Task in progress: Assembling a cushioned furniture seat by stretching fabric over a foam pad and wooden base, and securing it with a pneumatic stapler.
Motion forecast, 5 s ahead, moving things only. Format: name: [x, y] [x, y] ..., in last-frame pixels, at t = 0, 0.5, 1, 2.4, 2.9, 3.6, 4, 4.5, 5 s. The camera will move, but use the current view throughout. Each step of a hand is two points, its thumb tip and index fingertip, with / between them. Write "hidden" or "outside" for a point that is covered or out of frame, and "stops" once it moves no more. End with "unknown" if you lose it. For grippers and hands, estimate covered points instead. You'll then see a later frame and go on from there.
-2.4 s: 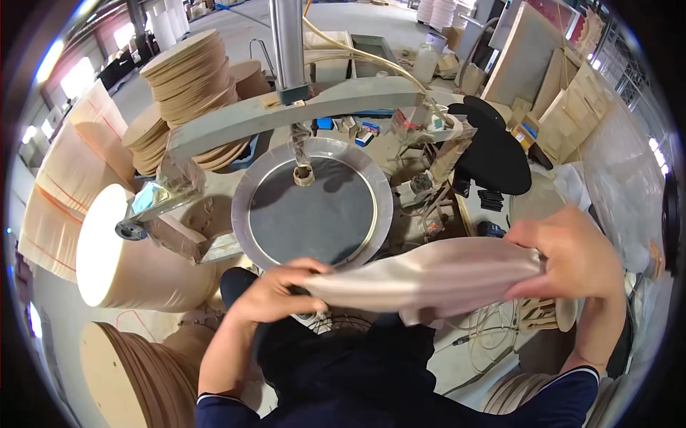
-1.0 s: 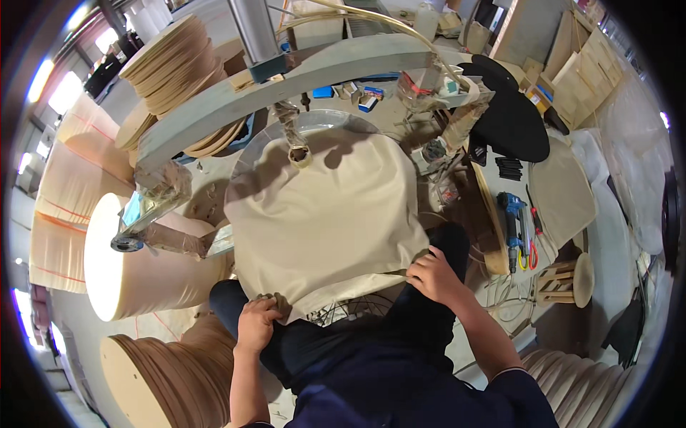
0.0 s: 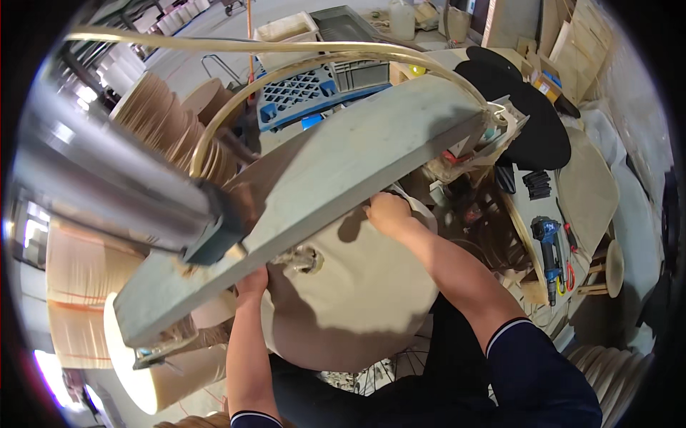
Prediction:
beige fabric seat cover: [348, 294] [342, 295] [335, 306] [339, 264] [330, 260] [325, 260] [327, 262] stops
left hand: [259, 256]/[253, 250] [239, 255]/[237, 251] [244, 259]/[239, 250] [310, 364]/[300, 351] [285, 358]/[284, 349] [271, 331]/[272, 320] [276, 335]/[274, 323] [278, 354]/[291, 337] [327, 360]/[318, 348]
right hand: [369, 206]/[376, 198] [362, 184]/[367, 177] [363, 183]/[367, 175] [419, 321]/[414, 317] [420, 319]/[412, 310] [433, 256]/[423, 260] [432, 262]/[423, 268] [436, 271]/[418, 270] [427, 301]/[422, 295]

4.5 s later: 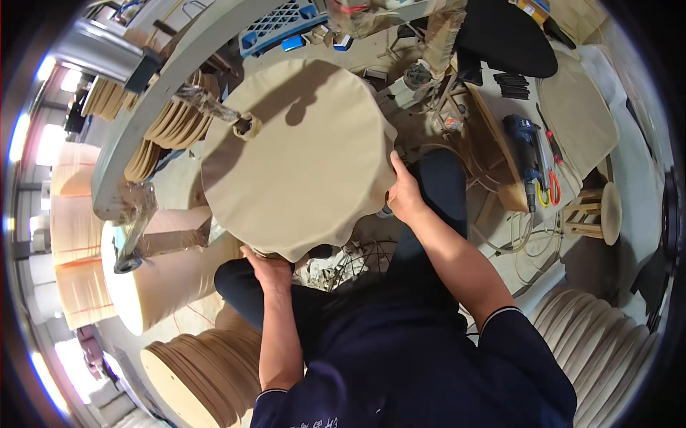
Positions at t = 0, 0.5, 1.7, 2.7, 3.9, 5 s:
beige fabric seat cover: [297, 158] [295, 161] [304, 154] [300, 154] [309, 247] [309, 247]
round white foam pad: [121, 284] [121, 284] [121, 284] [121, 284] [89, 297] [212, 316]
left hand: [244, 248]/[258, 232] [289, 253]/[282, 241] [238, 240]/[250, 229] [260, 229]/[258, 228] [121, 318]/[112, 319] [222, 384]/[219, 364]
right hand: [394, 154]/[378, 156] [386, 187]/[382, 181] [404, 163]/[384, 172] [403, 143]/[395, 141] [455, 123]/[467, 114] [275, 253]/[271, 217]

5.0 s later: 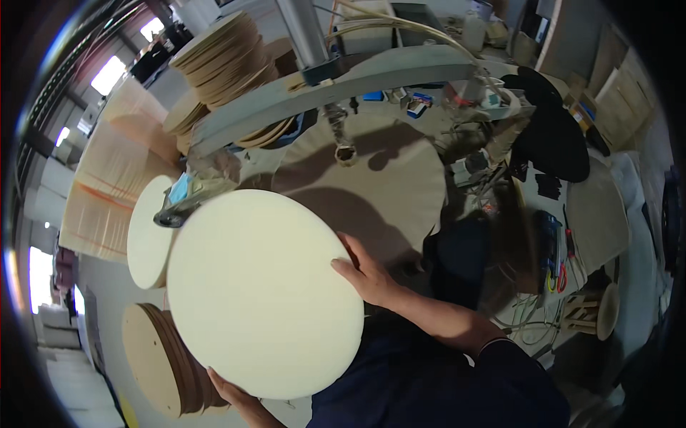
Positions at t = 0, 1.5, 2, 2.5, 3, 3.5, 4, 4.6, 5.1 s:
beige fabric seat cover: [370, 182] [370, 182] [370, 182] [370, 182] [370, 182] [370, 182] [370, 182] [410, 254] [411, 256]
round white foam pad: [266, 294] [357, 191] [359, 185] [363, 204] [362, 222] [361, 189] [357, 192] [362, 187] [363, 187]
left hand: [211, 369]/[214, 350] [280, 217]/[275, 204] [286, 219]/[274, 208] [292, 164]/[287, 154] [302, 160]/[306, 152] [322, 232]/[306, 208] [359, 269]/[358, 239] [388, 266]/[389, 230] [398, 255]/[408, 228]
right hand: [335, 264]/[337, 235] [437, 176]/[438, 170] [440, 177]/[445, 174] [405, 137]/[412, 123] [383, 141]/[387, 132] [429, 190]/[446, 175] [428, 192]/[445, 182] [413, 251]/[405, 249] [411, 261]/[403, 265]

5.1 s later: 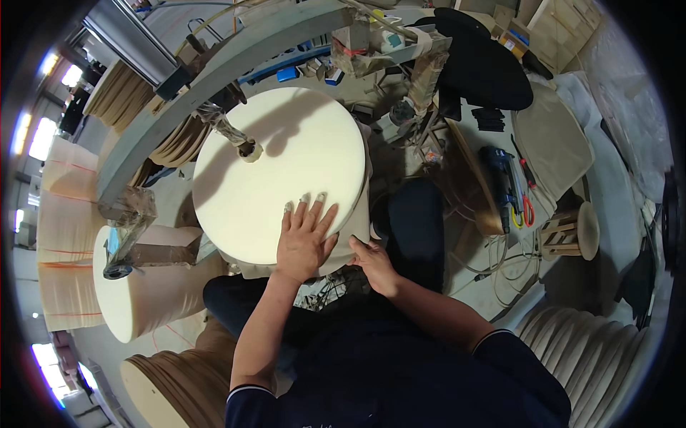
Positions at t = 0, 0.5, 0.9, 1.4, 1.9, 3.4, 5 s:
beige fabric seat cover: [354, 230] [368, 217] [319, 257] [265, 256] [268, 242] [343, 271] [343, 271]
round white foam pad: [279, 177] [276, 179] [265, 185] [260, 190] [258, 184] [251, 191] [251, 191]
round wooden seat base with holes: [153, 398] [153, 398] [153, 398] [153, 398] [153, 398] [174, 408] [259, 254]
left hand: [334, 236]/[335, 205] [339, 237]/[338, 205] [244, 262]/[220, 261] [244, 264]/[253, 259] [250, 269]/[258, 267] [223, 412]/[199, 409] [198, 315]/[194, 305]
right hand: [353, 236]/[347, 242] [389, 180]/[380, 178] [359, 213]/[346, 219] [273, 280]/[257, 262] [275, 261]/[251, 244] [324, 294]/[300, 274] [339, 191]/[338, 179]

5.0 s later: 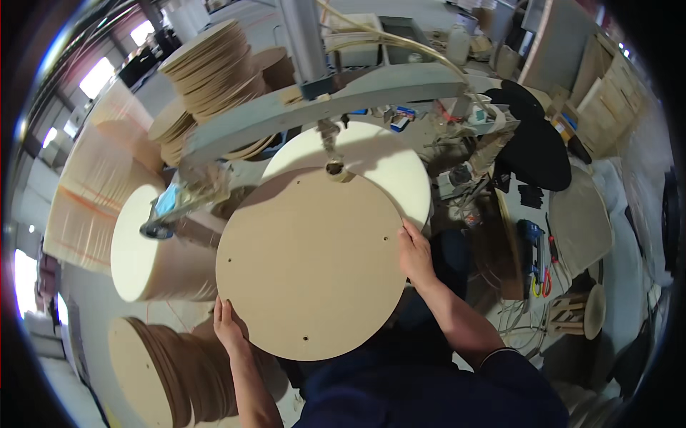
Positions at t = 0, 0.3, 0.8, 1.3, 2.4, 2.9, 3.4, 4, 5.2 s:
round wooden seat base with holes: [312, 263] [334, 212] [348, 197] [346, 202] [343, 208] [346, 210] [344, 208] [346, 211] [346, 219]
left hand: [225, 302]/[222, 290] [244, 241]/[242, 232] [254, 218]/[254, 211] [253, 220]/[254, 212] [266, 197]/[261, 186] [273, 199]/[266, 185] [271, 195]/[265, 181] [272, 196]/[267, 182] [285, 208]/[274, 196]
right hand: [400, 228]/[399, 219] [420, 198]/[423, 189] [425, 185]/[426, 176] [425, 185]/[426, 177] [409, 166]/[416, 150] [402, 172]/[413, 155] [402, 169]/[412, 151] [403, 171]/[413, 153] [400, 178]/[411, 159]

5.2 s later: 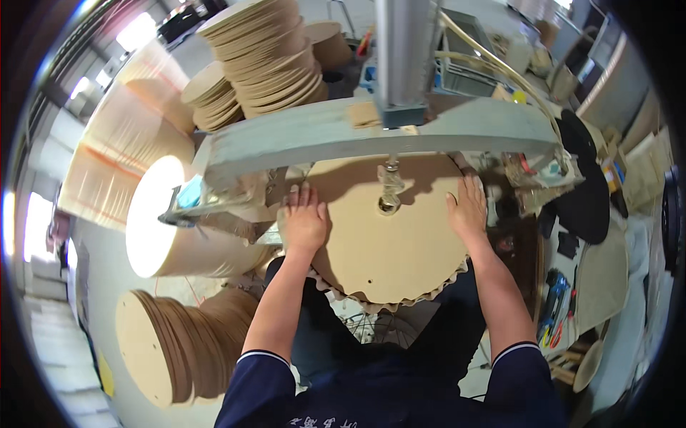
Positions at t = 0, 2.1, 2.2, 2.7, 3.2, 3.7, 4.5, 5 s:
beige fabric seat cover: [386, 306] [358, 298] [363, 302] [379, 303] [386, 304] stops
left hand: [324, 205]/[312, 189] [358, 298]/[372, 309] [364, 299]/[377, 307] [390, 288]/[394, 297] [368, 289]/[368, 306] [395, 293]/[401, 296] [377, 289]/[381, 292] [365, 295]/[367, 310]
right hand: [451, 196]/[465, 177] [385, 289]/[391, 312] [395, 297]/[398, 321] [419, 275]/[409, 299] [404, 292]/[403, 311] [426, 271]/[414, 290] [428, 275]/[411, 294] [407, 298]/[401, 316]

